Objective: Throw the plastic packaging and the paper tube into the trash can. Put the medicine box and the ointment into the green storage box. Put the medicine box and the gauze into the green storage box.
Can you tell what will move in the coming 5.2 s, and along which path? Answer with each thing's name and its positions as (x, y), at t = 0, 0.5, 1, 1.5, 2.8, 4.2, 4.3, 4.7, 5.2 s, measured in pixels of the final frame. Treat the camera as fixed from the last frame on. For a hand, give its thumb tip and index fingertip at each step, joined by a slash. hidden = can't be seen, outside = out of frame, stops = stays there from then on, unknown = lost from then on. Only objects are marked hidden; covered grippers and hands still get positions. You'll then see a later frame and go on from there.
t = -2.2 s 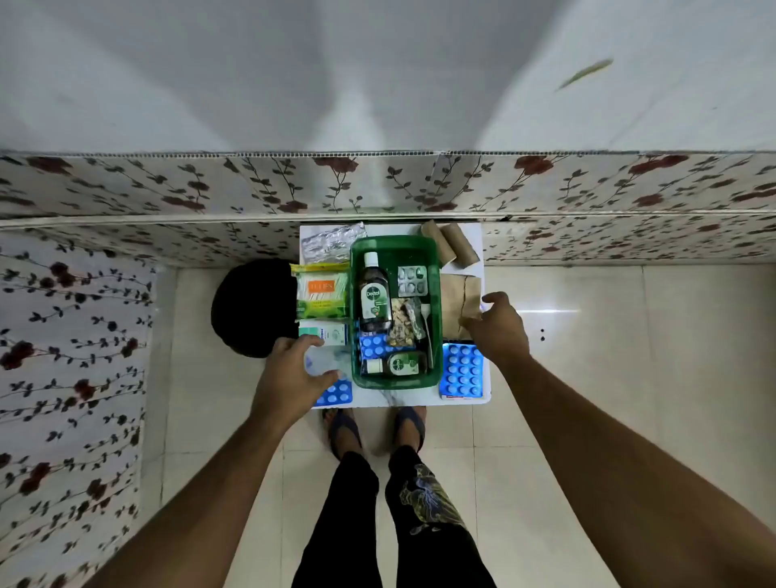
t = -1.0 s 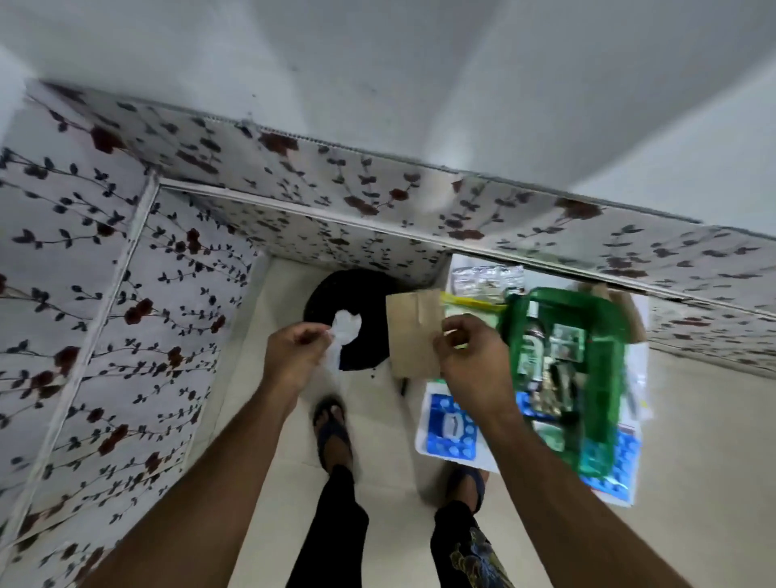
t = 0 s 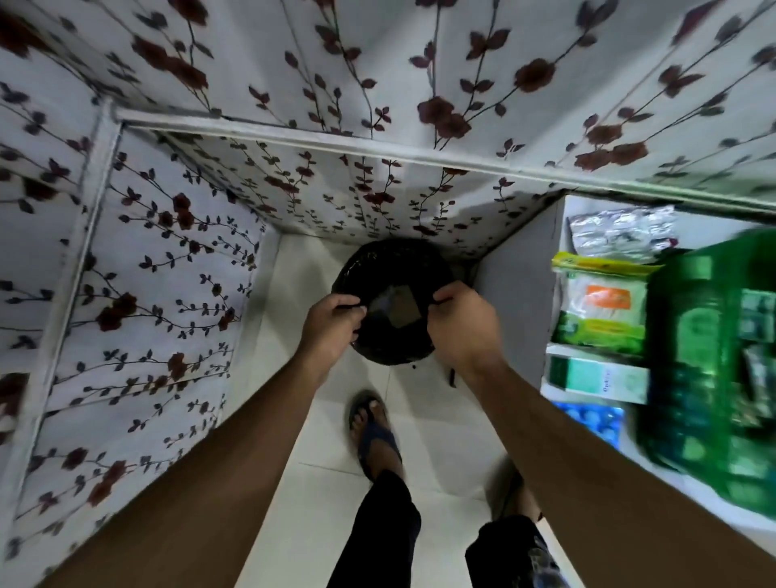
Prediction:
white and green medicine box: (598, 378) (598, 378) (598, 378) outside outside stops
white ointment tube: outside outside outside outside outside (759, 308) stops
small petroleum jelly jar: (625, 460) (625, 460) (625, 460) (625, 460) (625, 460) (598, 453) (615, 456) outside outside
left hand: (361, 309)/(361, 303) (595, 371)/(608, 345) (580, 404)/(592, 354) outside (737, 277)/(753, 262) (607, 471)/(613, 430) (630, 475)/(627, 429) outside outside
right hand: (434, 300)/(433, 300) outside outside outside outside outside outside outside outside

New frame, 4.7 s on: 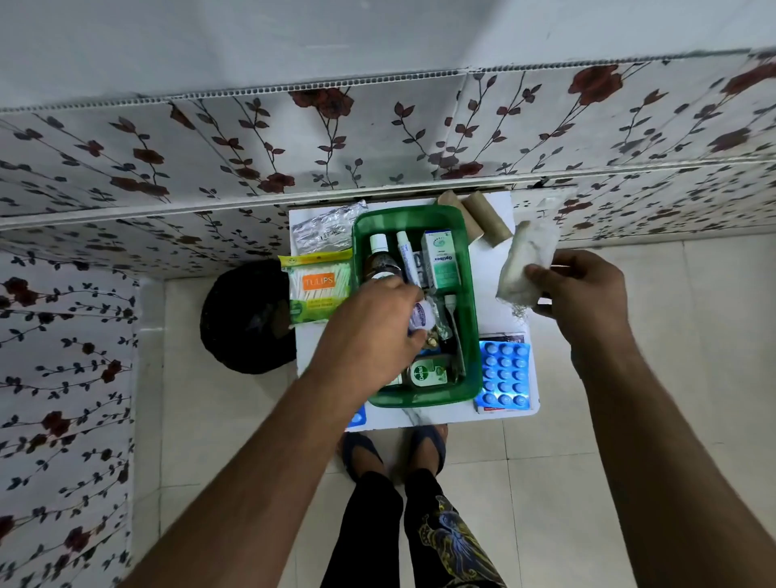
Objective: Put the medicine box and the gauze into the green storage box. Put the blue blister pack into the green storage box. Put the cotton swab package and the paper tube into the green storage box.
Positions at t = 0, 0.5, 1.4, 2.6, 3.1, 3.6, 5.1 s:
white gauze roll: (529, 261) (469, 262) (380, 266) stops
blue blister pack: (358, 417) (358, 417) (358, 417) (334, 345) (443, 355) (439, 355) (446, 351)
blue blister pack: (503, 375) (503, 375) (503, 375) (527, 359) (546, 320) (535, 307) (382, 351)
yellow-green cotton swab package: (319, 286) (319, 286) (319, 286) (319, 286) (319, 286) (319, 286) (338, 290)
left hand: (424, 328)/(419, 296) (383, 288)/(381, 268) (312, 337)/(314, 322) (325, 335)/(324, 314) (434, 346)/(431, 320) (408, 331)/(425, 293) (336, 328)/(329, 263)
right hand: (532, 268)/(538, 259) (475, 269)/(483, 255) (433, 255)/(435, 246) (549, 348)/(563, 339) (565, 310)/(578, 294) (563, 281)/(570, 267) (501, 236)/(501, 216)

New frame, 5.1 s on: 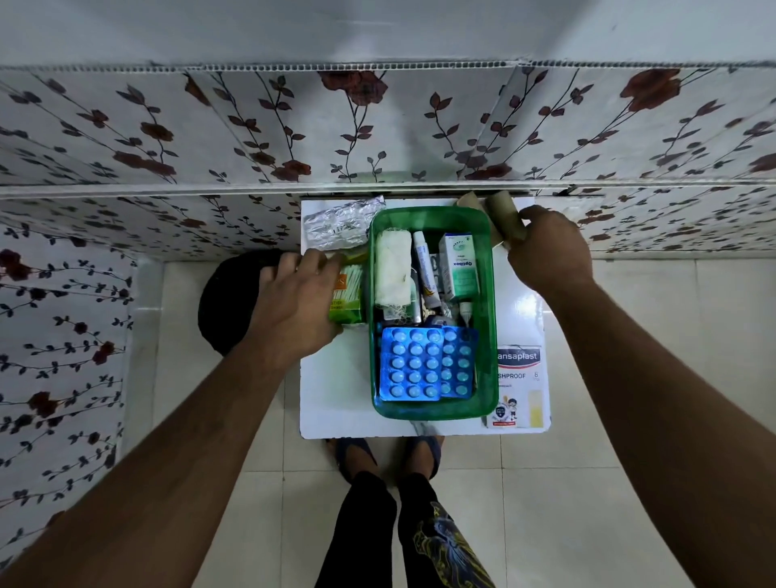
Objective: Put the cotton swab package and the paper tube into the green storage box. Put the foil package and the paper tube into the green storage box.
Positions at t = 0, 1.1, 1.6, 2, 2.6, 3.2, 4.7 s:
yellow-green cotton swab package: (347, 289) (451, 359) stops
brown paper tube: (506, 217) (539, 279) (430, 253) (433, 259) stops
brown paper tube: (477, 211) (477, 211) (477, 211) (477, 211) (469, 206) (524, 248) (467, 255)
silver foil package: (341, 224) (341, 224) (341, 224) (341, 224) (353, 221) (395, 232) (426, 269)
left hand: (342, 329)/(339, 259) (430, 376)/(446, 318) (351, 320)/(355, 281) (336, 272)/(335, 244) (356, 260)/(338, 201) (424, 267)/(360, 240) (431, 269)/(431, 245)
right hand: (521, 245)/(522, 223) (535, 303)/(539, 284) (436, 281)/(444, 279) (508, 224)/(500, 220) (488, 213)/(484, 225) (534, 254)/(531, 247) (555, 273)/(563, 289)

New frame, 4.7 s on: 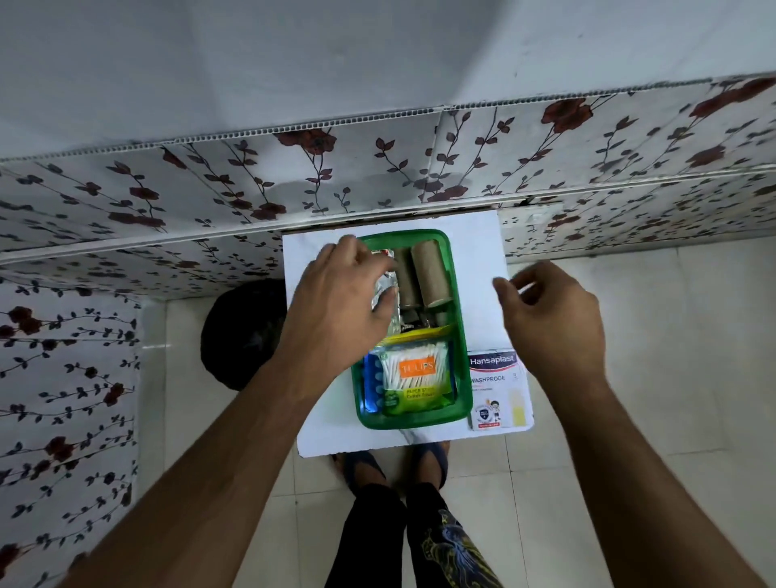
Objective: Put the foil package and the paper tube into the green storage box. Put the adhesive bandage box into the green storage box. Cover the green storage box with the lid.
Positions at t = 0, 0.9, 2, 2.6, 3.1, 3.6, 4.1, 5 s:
Hansaplast adhesive bandage box: (497, 390) (547, 372) (392, 294) (389, 290) (384, 284) (384, 284) (384, 284) hidden
Hansaplast adhesive bandage box: hidden (494, 390) (498, 386) (522, 317) (393, 366) (395, 365) (395, 365) hidden
green storage box: (410, 329) (410, 329) (410, 329) (410, 329) (410, 329) (406, 327) (455, 321) (386, 326)
green lid with yellow label: hidden hidden hidden hidden hidden hidden (379, 332) (367, 321)
left hand: (394, 289)/(393, 267) (522, 307)/(531, 287) (389, 320)/(372, 264) (360, 297)/(357, 264) (334, 322)/(333, 286) (343, 344)/(352, 335) (365, 344)/(359, 355) (439, 330)/(407, 316)
right hand: (507, 282)/(517, 295) (563, 373)/(577, 373) (506, 385)/(520, 370) (547, 320)/(548, 311) (408, 358)/(418, 341) (454, 342)/(462, 334) (517, 346)/(515, 362) (473, 348)/(450, 342)

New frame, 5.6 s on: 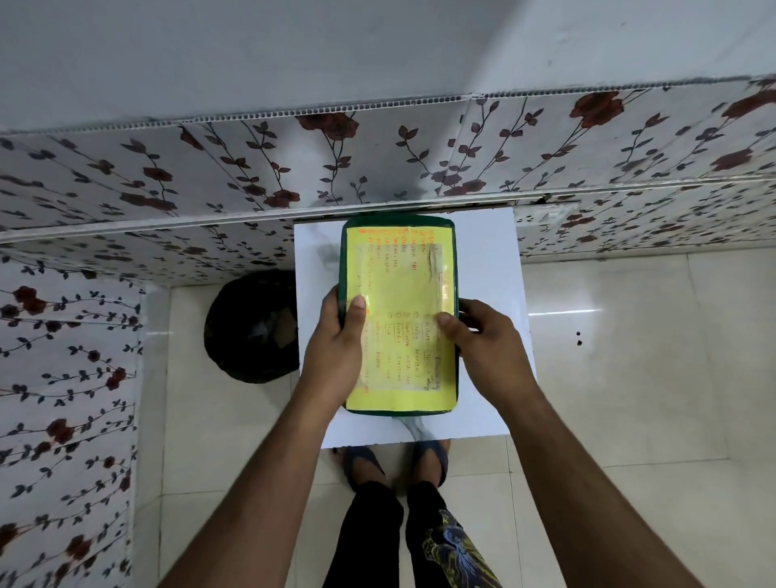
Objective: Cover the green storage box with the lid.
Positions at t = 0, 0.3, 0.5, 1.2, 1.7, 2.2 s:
left hand: (360, 295)/(359, 282) (359, 217)/(360, 220) (357, 219)/(370, 233) (352, 220)/(358, 241) (377, 335)/(356, 306) (381, 403)/(362, 341)
right hand: (442, 313)/(442, 300) (449, 225)/(437, 229) (442, 219)/(424, 241) (445, 216)/(427, 236) (438, 330)/(451, 308) (431, 399)/(443, 347)

